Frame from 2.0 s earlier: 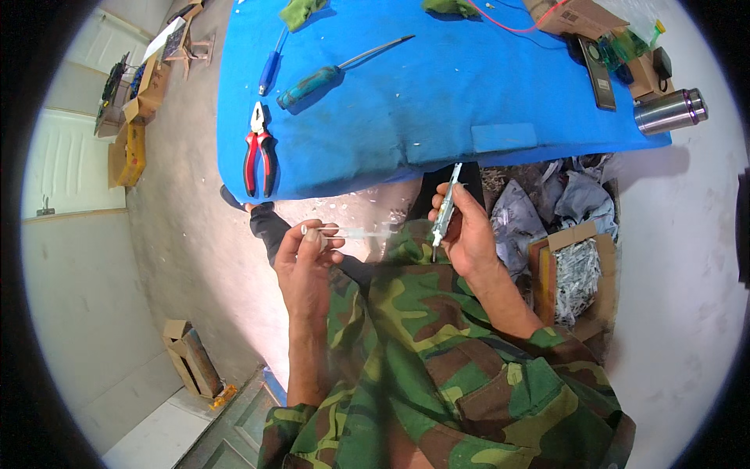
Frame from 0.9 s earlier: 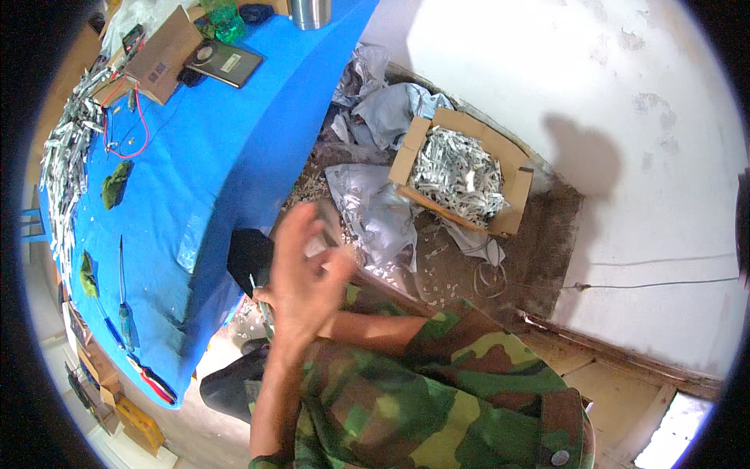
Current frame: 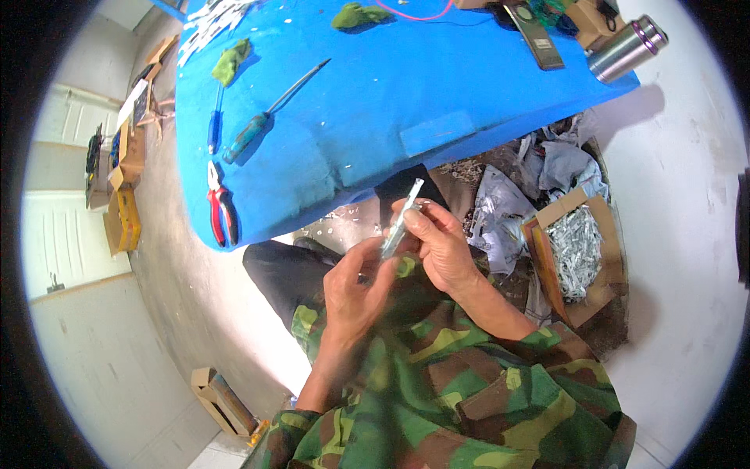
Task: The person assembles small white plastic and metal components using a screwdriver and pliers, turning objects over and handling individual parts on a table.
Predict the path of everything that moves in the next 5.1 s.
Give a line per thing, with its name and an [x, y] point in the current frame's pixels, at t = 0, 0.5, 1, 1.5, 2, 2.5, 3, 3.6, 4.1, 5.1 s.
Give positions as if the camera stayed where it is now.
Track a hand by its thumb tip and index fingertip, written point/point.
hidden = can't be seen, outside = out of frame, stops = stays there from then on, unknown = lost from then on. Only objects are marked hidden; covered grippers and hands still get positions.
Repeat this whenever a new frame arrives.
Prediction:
slim white plastic and metal component: [401, 220] [389, 229] [379, 235] [378, 232] [375, 239] [370, 243] [368, 244] [360, 264] [360, 263] [363, 255]
left hand: [391, 260]/[380, 240] [370, 265]/[367, 256] [362, 271]/[366, 262] [358, 272]/[349, 264] [366, 273]/[346, 256] [366, 271]/[348, 256] [347, 271]/[345, 264] [318, 264]/[338, 277] [313, 262]/[337, 279] [308, 250]/[337, 275]
right hand: [411, 212]/[397, 206] [402, 207]/[390, 219] [391, 205]/[378, 224] [394, 199]/[383, 218] [382, 211]/[386, 224] [390, 204]/[375, 231] [382, 208]/[375, 218] [364, 275]/[355, 252] [364, 276]/[357, 255] [373, 249]/[365, 249]

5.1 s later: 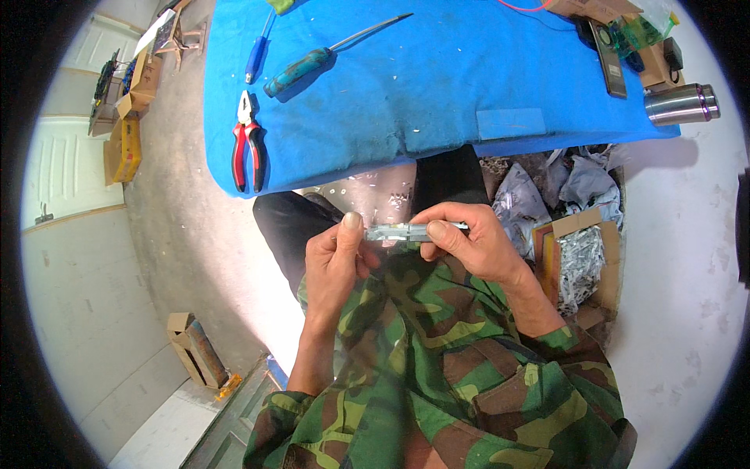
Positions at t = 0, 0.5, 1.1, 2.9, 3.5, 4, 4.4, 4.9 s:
slim white plastic and metal component: [410, 232] [414, 225] [426, 203] [485, 84] [506, 66] [518, 45] hidden hidden
teal-handled screwdriver: [332, 49] [332, 49] [332, 49] [332, 49] [328, 55] [267, 113] [169, 262] [145, 326]
red and black pliers: [247, 138] [247, 138] [247, 138] [235, 90] [236, 109] stops
left hand: [350, 214]/[372, 247] [350, 205]/[374, 228] [375, 223]/[388, 227] [247, 108]/[227, 102] [330, 70]/[314, 59] [285, 151]/[268, 138] [189, 276]/[189, 254] [173, 332]/[156, 308]
right hand: [427, 228]/[413, 226] [428, 236]/[417, 220] [432, 214]/[421, 192] [482, 92]/[487, 77] [501, 76]/[507, 62] [514, 54]/[521, 45] [477, 38]/[482, 28] [373, 46]/[375, 33]

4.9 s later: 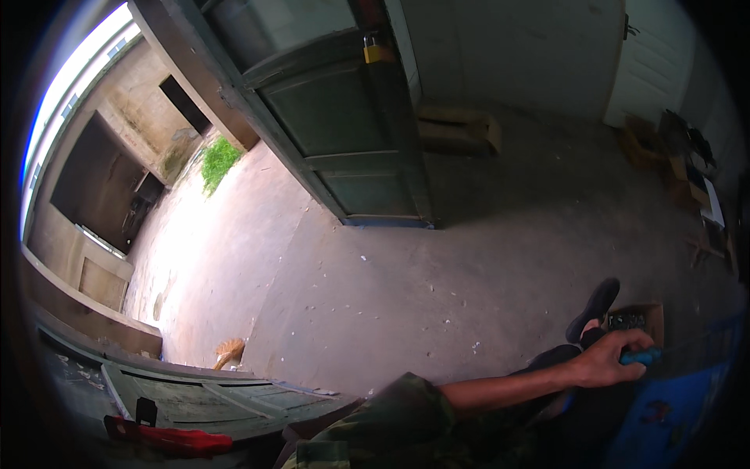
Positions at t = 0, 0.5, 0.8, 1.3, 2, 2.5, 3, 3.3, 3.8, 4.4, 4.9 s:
teal-handled screwdriver: [660, 353] [655, 376] [649, 365] [643, 367] [621, 428] [599, 443] [578, 462] [583, 460] [587, 458] [586, 451] [583, 444]
left hand: [639, 373]/[650, 346] [632, 388]/[646, 363] [628, 380]/[641, 356] [625, 381]/[630, 359] [598, 429]/[612, 413] [580, 439]/[593, 427] [560, 455]/[577, 447] [564, 450]/[584, 447] [570, 444]/[590, 448] [571, 436]/[591, 440] [566, 437]/[585, 434]
right hand: outside [640, 438]/[646, 438] [647, 422]/[654, 420] [646, 419]/[655, 415] outside outside outside outside outside outside outside

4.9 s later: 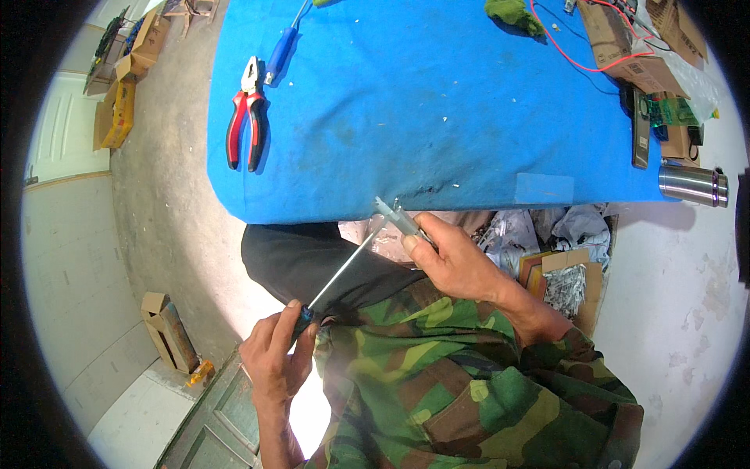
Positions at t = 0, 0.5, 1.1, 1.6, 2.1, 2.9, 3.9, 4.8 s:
teal-handled screwdriver: [309, 308] [311, 304] [299, 299] [299, 294] [301, 289] [304, 302] [312, 300] [312, 315]
left hand: [311, 327]/[297, 304] [312, 324]/[298, 301] [293, 321]/[285, 295] [298, 313]/[288, 287] [302, 302]/[291, 284] [310, 319]/[291, 297] [312, 323]/[298, 302] [310, 342]/[298, 315]
right hand: [408, 240]/[402, 227] [406, 233]/[415, 243] [408, 235]/[418, 242] [409, 237]/[415, 240] [410, 238]/[416, 240] [404, 234]/[414, 240] stops

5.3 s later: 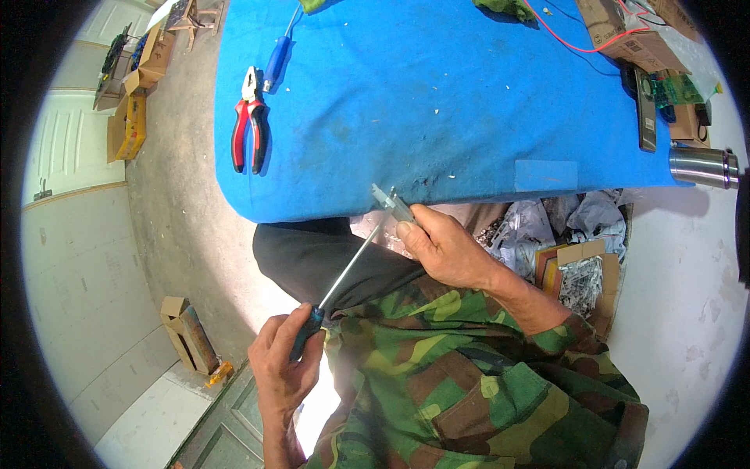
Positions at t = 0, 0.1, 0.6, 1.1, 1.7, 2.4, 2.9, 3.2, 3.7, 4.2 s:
left hand: [316, 333]/[308, 305] [315, 333]/[308, 304] [312, 352]/[309, 321] [315, 341]/[308, 311] [320, 343]/[310, 314] [310, 345]/[305, 311] [303, 357]/[305, 317] [310, 351]/[305, 315] [311, 347]/[302, 316] [312, 345]/[303, 313]

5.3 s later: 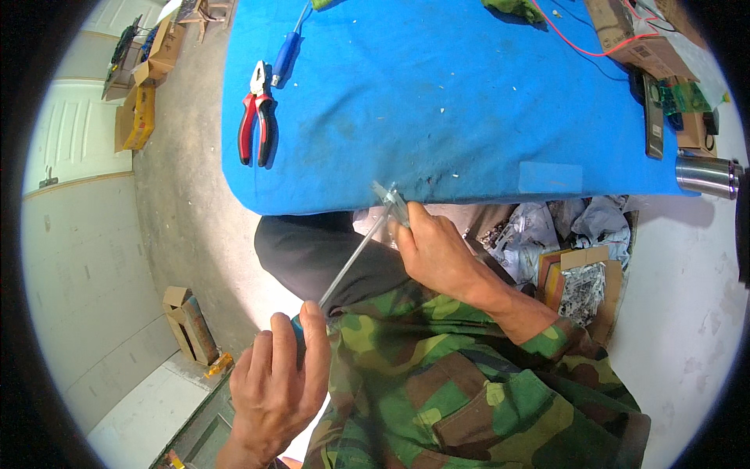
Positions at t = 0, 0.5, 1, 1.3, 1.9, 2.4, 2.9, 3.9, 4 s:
teal-handled screwdriver: [318, 307] [313, 304] [305, 295] [302, 294] [304, 294] [304, 292] [302, 284] stops
left hand: [302, 338]/[306, 307] [304, 339]/[301, 303] [296, 330]/[296, 295] [294, 327]/[291, 288] [294, 322]/[293, 290] [300, 326]/[295, 292] [298, 312]/[291, 283] [304, 304]/[294, 277] [302, 304]/[292, 276]

